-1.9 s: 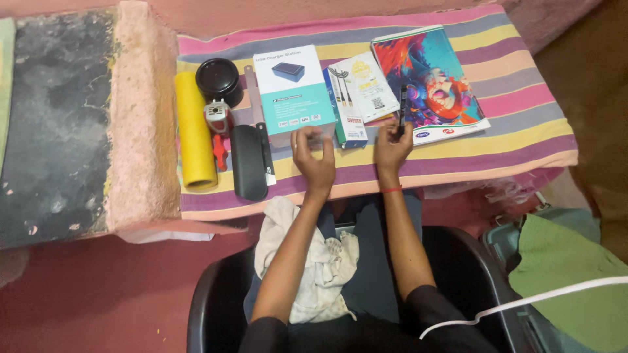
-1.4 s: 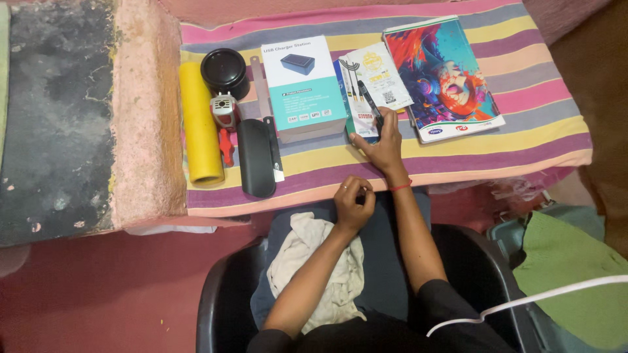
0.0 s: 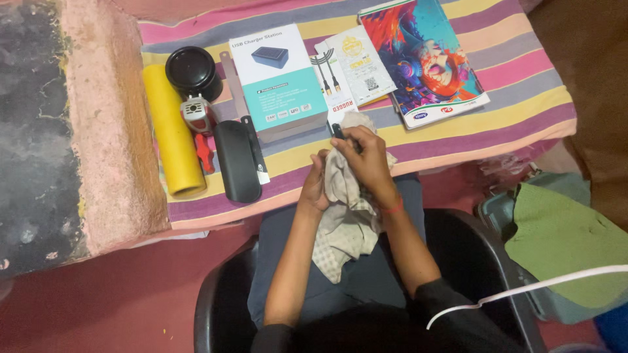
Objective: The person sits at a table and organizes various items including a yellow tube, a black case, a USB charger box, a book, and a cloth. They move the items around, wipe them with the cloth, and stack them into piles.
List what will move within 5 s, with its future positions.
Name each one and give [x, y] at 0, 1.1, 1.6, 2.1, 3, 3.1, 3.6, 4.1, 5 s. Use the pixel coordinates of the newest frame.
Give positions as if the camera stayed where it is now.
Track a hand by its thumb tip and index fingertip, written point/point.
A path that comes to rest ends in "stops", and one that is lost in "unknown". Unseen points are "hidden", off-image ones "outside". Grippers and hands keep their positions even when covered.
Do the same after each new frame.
black pen: [339, 134] [319, 134] [364, 134] [328, 132] [317, 121] [320, 120] [328, 124] [359, 120] [329, 103]
beige checkered cloth: [348, 208] [337, 225] [348, 208] [341, 226] [342, 222] stops
white and blue cable box: [333, 89] [333, 89] [333, 89] [333, 89] [328, 95] [329, 95] [327, 92] [326, 94] [301, 92]
left hand: [315, 153]/[333, 148] [327, 151]/[341, 141] [331, 151]/[336, 152] [328, 154]/[337, 141] [332, 156]/[340, 153] [332, 159]/[338, 148] [340, 163]/[343, 163] [338, 157]/[343, 166] [337, 161]/[338, 163]
right hand: [334, 141]/[340, 135] [318, 142]/[327, 136] [369, 114]/[363, 116] [328, 132]/[322, 130] [302, 133]/[308, 88] [305, 130]/[315, 87] [322, 125]/[325, 106] [358, 115]/[358, 105] [316, 108]/[324, 86]

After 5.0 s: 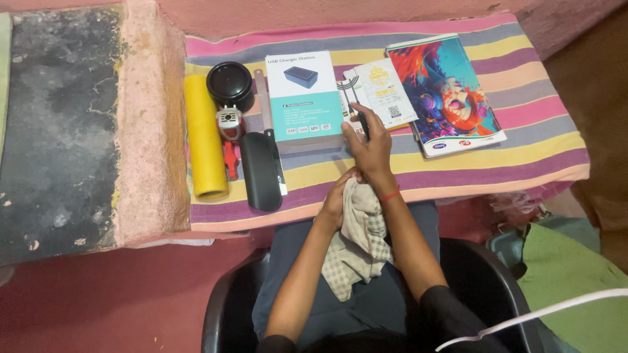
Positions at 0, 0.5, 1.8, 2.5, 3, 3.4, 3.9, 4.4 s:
black pen: [363, 124] [359, 111] [277, 92] [276, 91] [270, 109] [270, 109] [270, 109] hidden
white and blue cable box: [351, 106] [351, 106] [351, 106] [351, 106] [351, 106] [351, 106] [351, 106] [389, 116]
left hand: [356, 179]/[357, 181] [354, 174]/[358, 178] [352, 179]/[361, 168] [353, 179]/[362, 169] [361, 179]/[361, 183] [359, 175]/[362, 179] [351, 177]/[355, 183] [351, 174]/[355, 182]
right hand: [345, 126]/[354, 107] [351, 101]/[353, 108] [294, 101]/[272, 95] [295, 101]/[272, 95] [371, 99]/[368, 85] [345, 110]/[342, 100] [355, 155]/[388, 123] [378, 146]/[406, 128]

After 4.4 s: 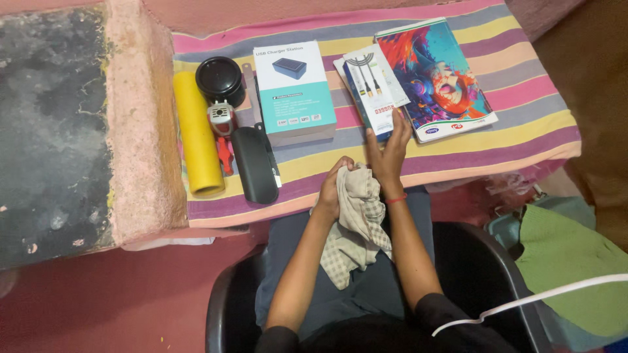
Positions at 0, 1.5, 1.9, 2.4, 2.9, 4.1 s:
beige checkered cloth: [355, 223] [349, 230] [352, 238] [347, 236] [356, 226] [340, 247]
white and blue cable box: [373, 95] [339, 72] [267, 87] [273, 87] stops
white packet with gold print: hidden [369, 82] [369, 82] [369, 82] [365, 77] [370, 192]
left hand: [344, 161]/[348, 168] [344, 166]/[349, 174] [331, 164]/[349, 162] [327, 164]/[348, 165] [349, 165]/[350, 171] [331, 157]/[342, 142]
right hand: [370, 131]/[396, 111] [339, 108]/[366, 85] [261, 136]/[287, 96] [270, 131]/[300, 83] [345, 121]/[378, 89] [359, 230]/[356, 202]

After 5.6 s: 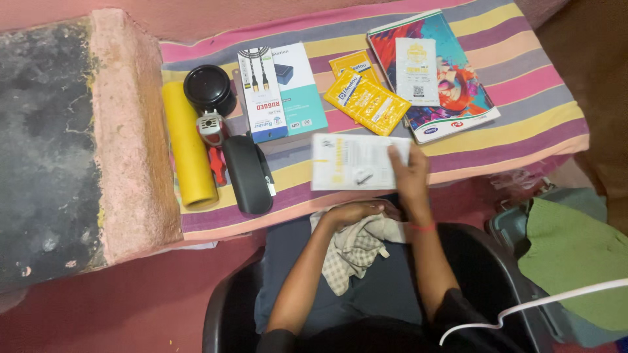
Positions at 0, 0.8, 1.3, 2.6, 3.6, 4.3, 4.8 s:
beige checkered cloth: [355, 245] [354, 248] [354, 248] [358, 210] [365, 195] [352, 240] [362, 225]
white packet with gold print: [360, 163] [317, 164] [316, 165] [311, 159] stops
yellow Meetoo packet: [367, 102] [367, 102] [367, 102] [428, 148] [352, 256] [326, 186] [316, 160]
left hand: [384, 209]/[395, 214] [381, 207]/[388, 206] [382, 208]/[388, 209] [331, 171]/[342, 152] [330, 165]/[345, 141] [342, 179]/[363, 160] [351, 174]/[367, 167]
right hand: [391, 149]/[390, 145] [349, 145]/[358, 133] [346, 147]/[352, 138] [432, 181]/[439, 177] [407, 246]/[384, 243] [372, 170]/[370, 167] [346, 132]/[349, 134]

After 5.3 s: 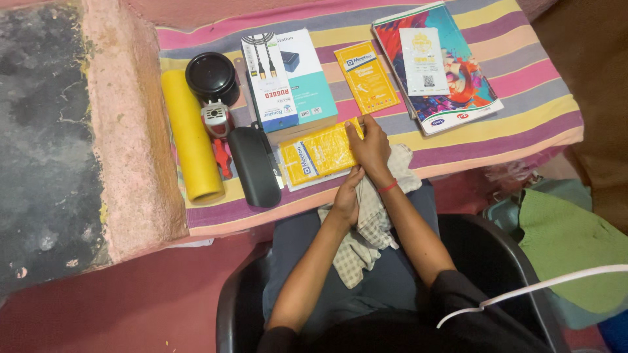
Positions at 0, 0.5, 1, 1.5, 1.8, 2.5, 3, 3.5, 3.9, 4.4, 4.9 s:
beige checkered cloth: [371, 218] [372, 219] [368, 221] [373, 221] [371, 223] [372, 222] [368, 221] [350, 190] [352, 244] [377, 206] [350, 248]
yellow Meetoo packet: [366, 77] [366, 77] [366, 77] [366, 77] [366, 77] [366, 77] [369, 76] [384, 214] [399, 179] [369, 227] [403, 231]
left hand: [363, 169]/[371, 155] [367, 176]/[377, 160] [369, 179]/[377, 160] [371, 183]/[376, 161] [372, 188]/[378, 168] [375, 185]/[385, 161] [388, 220]/[371, 198] [335, 184]/[365, 175] [353, 187]/[377, 179] [335, 180]/[372, 176] [362, 185]/[366, 205]
right hand: [347, 124]/[356, 127] [355, 132]/[360, 122] [350, 143]/[360, 128] [349, 146]/[359, 130] [346, 180]/[356, 125] [364, 115]/[383, 85] [370, 102]/[369, 79] [358, 255]/[361, 219] [345, 210]/[382, 165] [348, 257]/[347, 224] [438, 221]/[428, 216]

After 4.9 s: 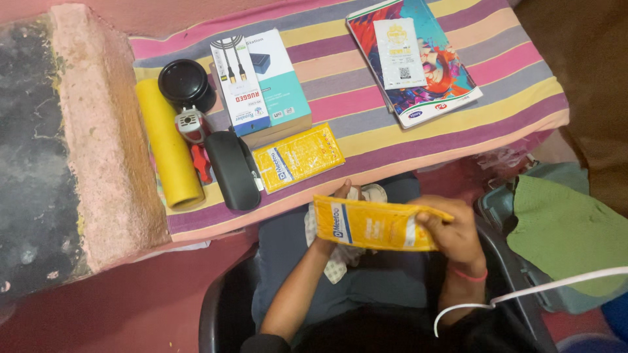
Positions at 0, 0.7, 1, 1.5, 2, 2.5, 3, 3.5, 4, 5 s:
beige checkered cloth: [339, 245] [353, 228] [352, 229] [351, 228] [350, 229] [351, 229] [353, 227] [348, 204] [331, 228] [348, 242]
white packet with gold print: [399, 53] [399, 53] [399, 53] [399, 53] [399, 53] [399, 53] [392, 82] [367, 215] [382, 187] [345, 207]
yellow Meetoo packet: [378, 225] [305, 159] [301, 157] [295, 157] stops
left hand: [347, 181]/[352, 202] [348, 180]/[358, 202] [348, 181]/[360, 201] [347, 179]/[356, 202] [348, 180]/[357, 201] [348, 187]/[358, 200] [349, 185]/[369, 190] [340, 184]/[376, 187] [346, 196]/[365, 176] [349, 187]/[360, 168]
right hand: [417, 213]/[408, 209] [334, 159]/[341, 113] [320, 179]/[322, 128] [314, 180]/[324, 125] [313, 177]/[329, 135] [342, 140]/[359, 111] [386, 112]/[388, 89] [331, 246]/[353, 216] [351, 212]/[369, 182] [372, 177]/[376, 173]

